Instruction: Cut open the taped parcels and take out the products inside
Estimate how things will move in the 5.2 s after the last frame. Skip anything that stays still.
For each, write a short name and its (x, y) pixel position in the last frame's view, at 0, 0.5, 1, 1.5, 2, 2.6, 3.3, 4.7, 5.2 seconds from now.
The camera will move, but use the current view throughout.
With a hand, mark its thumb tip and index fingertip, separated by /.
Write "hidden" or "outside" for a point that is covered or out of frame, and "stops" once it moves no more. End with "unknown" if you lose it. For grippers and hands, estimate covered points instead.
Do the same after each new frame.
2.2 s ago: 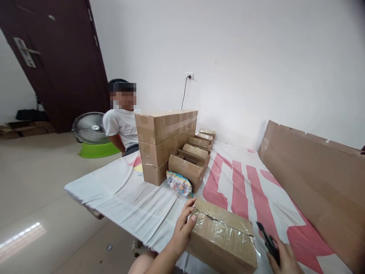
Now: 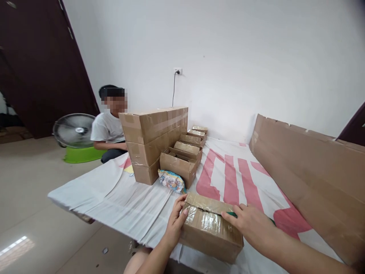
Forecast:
green and black utility knife: (234, 215) (262, 238) (253, 256) (265, 263) outside outside outside (246, 238) (242, 240)
left hand: (187, 209)/(191, 209) (187, 210)/(191, 207) (186, 210)/(190, 207) (185, 211)/(189, 204) (184, 209)/(189, 203) (184, 212)/(190, 204) (189, 210)/(192, 212) (192, 211)/(194, 203) (192, 210)/(194, 203)
right hand: (243, 219)/(224, 214) (274, 245)/(254, 227) (259, 259)/(244, 240) (248, 239)/(244, 228) (247, 234)/(245, 227) (240, 232)/(237, 230) (251, 226)/(247, 216) (254, 248)/(243, 226) (249, 248)/(239, 227)

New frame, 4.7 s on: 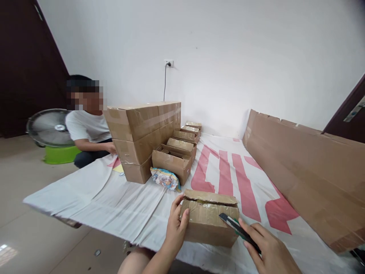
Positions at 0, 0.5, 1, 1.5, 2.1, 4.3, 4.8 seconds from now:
green and black utility knife: (241, 231) (236, 233) (237, 235) (234, 237) (230, 239) hidden hidden
right hand: (248, 241)/(238, 220) (243, 241)/(233, 221) (245, 243)/(234, 224) (235, 250)/(229, 231) (233, 252)/(226, 237) unknown

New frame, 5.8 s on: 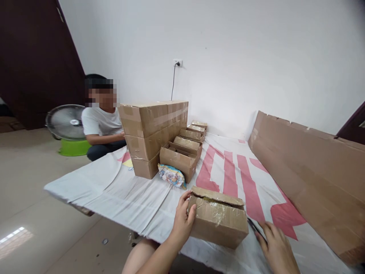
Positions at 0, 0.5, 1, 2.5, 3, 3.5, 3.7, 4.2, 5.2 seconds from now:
small taped cardboard box: (217, 218) (214, 217) (214, 218) (217, 217) (224, 236) (226, 241) (227, 243) (230, 243) (241, 246)
green and black utility knife: (258, 232) (285, 257) stops
left hand: (193, 204)/(196, 197) (193, 205)/(197, 197) (194, 205)/(198, 197) (192, 211)/(194, 200) (194, 237)/(199, 232) unknown
right hand: (257, 234)/(256, 225) (218, 223)/(212, 227) (219, 202)/(219, 207) unknown

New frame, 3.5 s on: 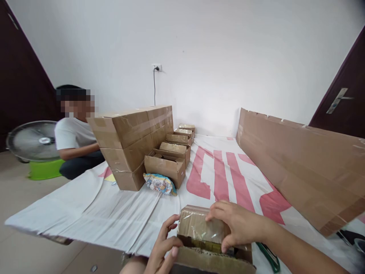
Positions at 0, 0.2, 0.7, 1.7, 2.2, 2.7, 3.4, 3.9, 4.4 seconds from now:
small taped cardboard box: (213, 242) (214, 244) (217, 242) (228, 243) (224, 242) (223, 240) (228, 238) (218, 226) (222, 219)
strip of clear packing tape: hidden hidden hidden hidden hidden (220, 261) (224, 269) (229, 258) (233, 249)
right hand: (221, 257)/(206, 221) (216, 244)/(211, 226) (217, 236)/(216, 235) (222, 251)/(218, 256) (226, 260)/(217, 258) (222, 257)/(219, 265) outside (233, 257)/(227, 261) (238, 247)/(236, 256)

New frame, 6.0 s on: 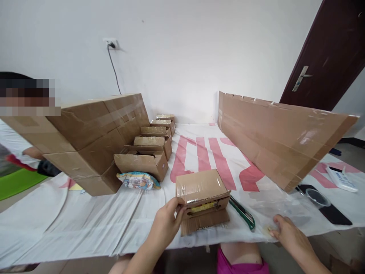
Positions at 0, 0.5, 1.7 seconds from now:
small taped cardboard box: (202, 199) (189, 193) (191, 199)
left hand: (182, 207)/(186, 206) (166, 175)/(163, 178) (183, 228)/(162, 200)
right hand: (275, 228)/(274, 222) (254, 205)/(251, 201) (194, 214)/(187, 195)

